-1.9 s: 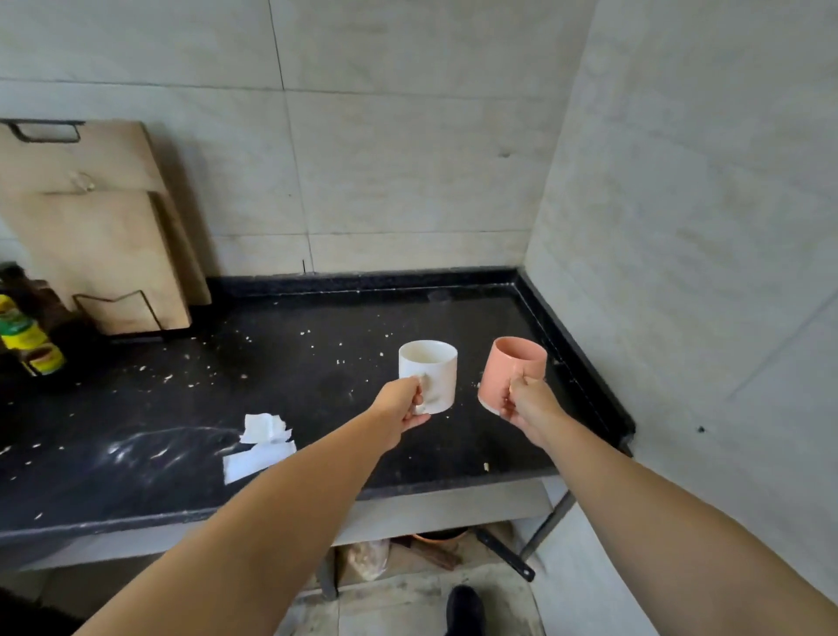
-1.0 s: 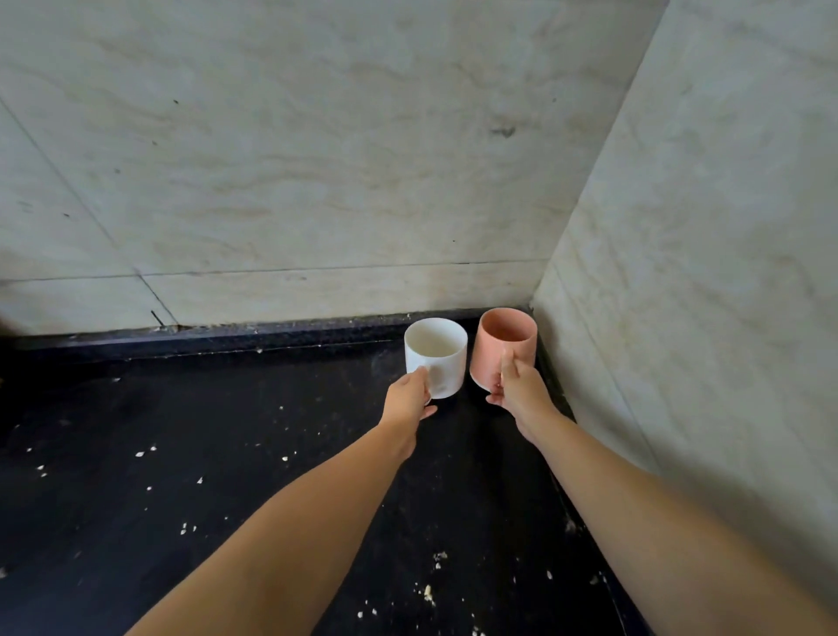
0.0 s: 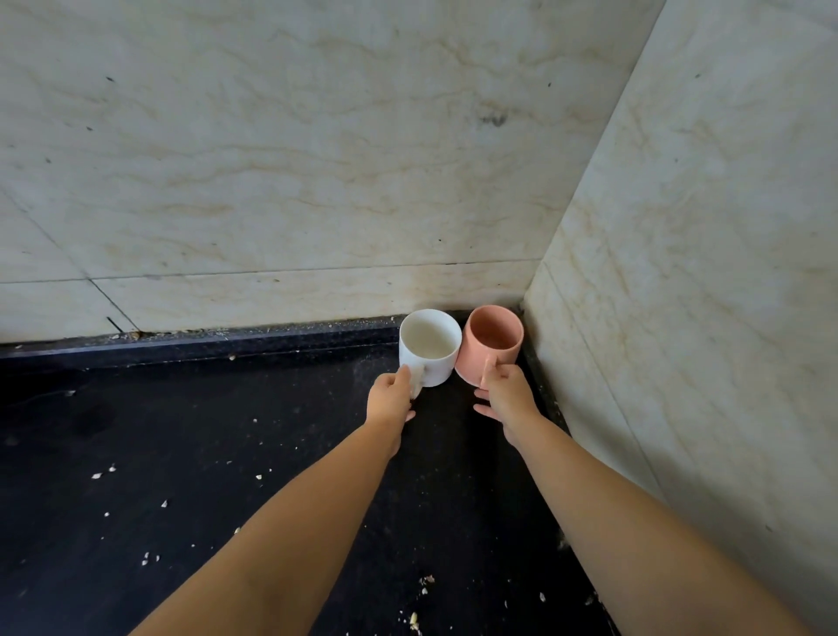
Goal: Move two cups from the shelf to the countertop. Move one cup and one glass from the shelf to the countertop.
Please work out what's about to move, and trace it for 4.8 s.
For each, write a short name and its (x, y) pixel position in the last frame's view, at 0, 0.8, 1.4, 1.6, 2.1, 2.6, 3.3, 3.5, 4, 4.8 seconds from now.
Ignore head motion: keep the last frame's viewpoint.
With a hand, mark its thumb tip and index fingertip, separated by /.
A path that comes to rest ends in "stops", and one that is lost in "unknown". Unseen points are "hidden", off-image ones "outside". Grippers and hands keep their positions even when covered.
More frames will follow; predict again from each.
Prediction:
left hand: (402, 367)/(411, 378) (174, 469)/(160, 443) unknown
right hand: (491, 360)/(490, 364) (319, 422)/(297, 370) unknown

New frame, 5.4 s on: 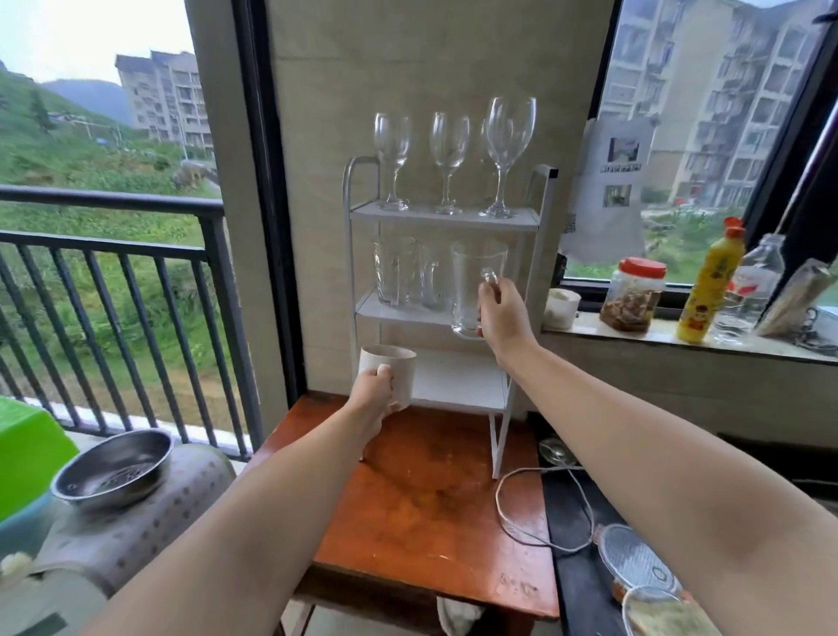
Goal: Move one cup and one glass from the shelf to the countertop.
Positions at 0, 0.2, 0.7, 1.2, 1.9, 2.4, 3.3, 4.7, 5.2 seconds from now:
plain white mug: (388, 375) (381, 399) (468, 606) outside hidden hidden hidden hidden hidden
tall clear glass mug: (477, 287) (479, 325) (613, 620) hidden hidden hidden hidden hidden hidden
left hand: (385, 369)/(394, 371) (379, 394)/(391, 401) (466, 596)/(482, 592) outside unknown
right hand: (486, 286)/(478, 296) (490, 323)/(481, 336) (633, 600)/outside unknown

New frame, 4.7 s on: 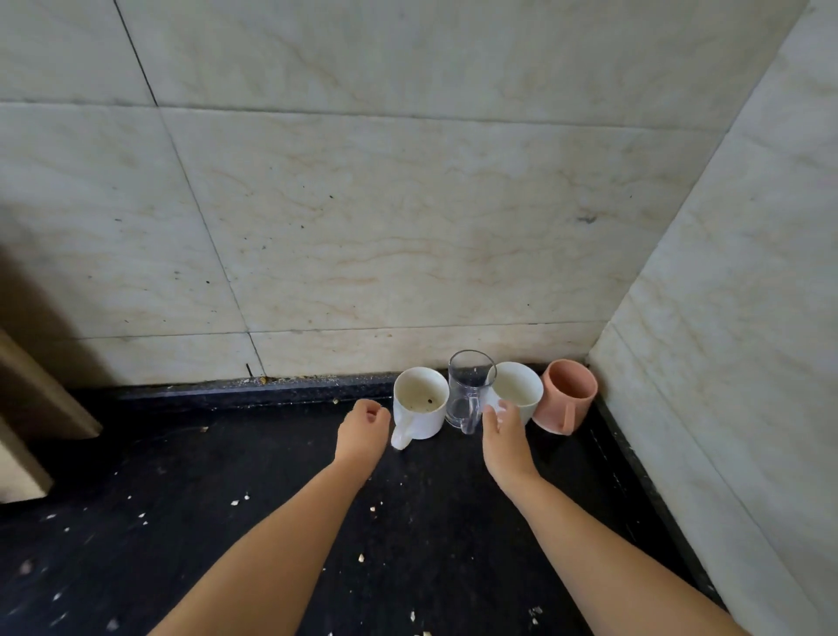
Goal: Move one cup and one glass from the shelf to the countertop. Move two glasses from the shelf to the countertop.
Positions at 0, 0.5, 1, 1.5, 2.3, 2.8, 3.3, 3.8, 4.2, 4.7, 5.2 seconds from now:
left hand: (382, 408)/(381, 407) (265, 483)/(258, 438) outside unknown
right hand: (487, 406)/(497, 399) (328, 444)/(332, 398) outside unknown

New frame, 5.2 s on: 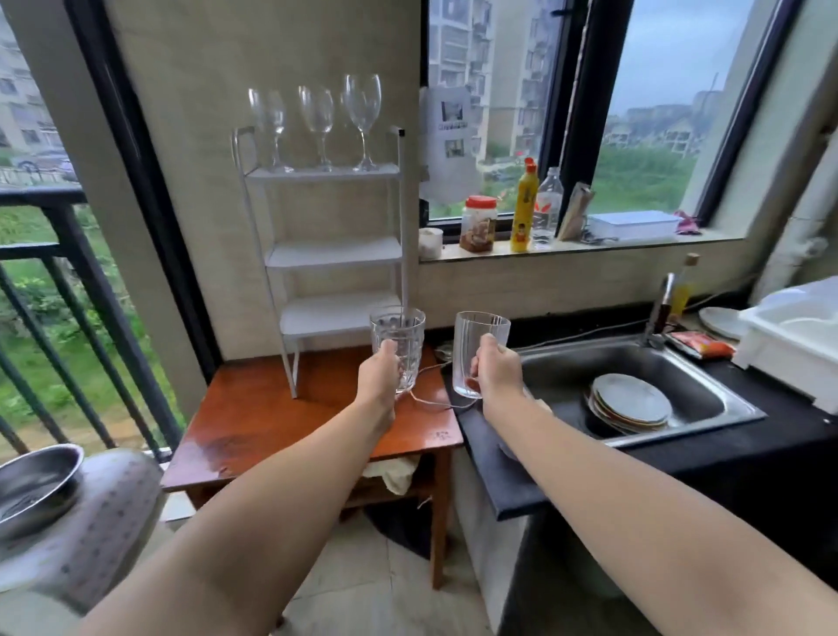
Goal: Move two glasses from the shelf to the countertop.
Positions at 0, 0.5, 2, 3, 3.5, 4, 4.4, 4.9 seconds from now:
patterned glass mug: (397, 346) (653, 481) hidden hidden hidden hidden hidden hidden
ribbed glass mug: (479, 353) (807, 532) hidden hidden hidden hidden hidden hidden
left hand: (396, 348)/(403, 359) (646, 482)/(663, 504) unknown
right hand: (487, 342)/(478, 362) (820, 515)/(817, 562) unknown

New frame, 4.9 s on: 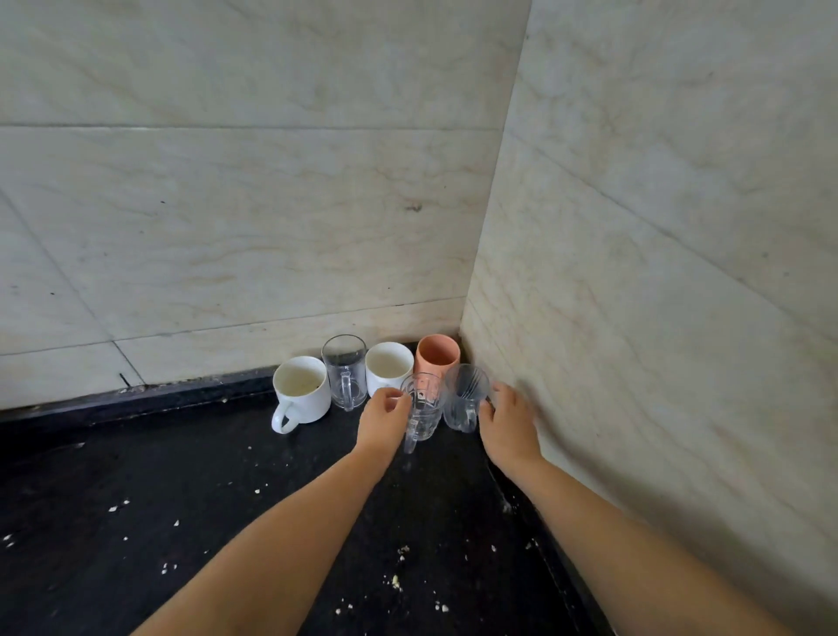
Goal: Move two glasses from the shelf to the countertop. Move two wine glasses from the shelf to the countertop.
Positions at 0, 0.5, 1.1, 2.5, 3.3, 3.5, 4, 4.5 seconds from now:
left hand: (406, 395)/(403, 394) (345, 451)/(333, 434) outside unknown
right hand: (485, 401)/(492, 388) (416, 431)/(418, 405) outside unknown

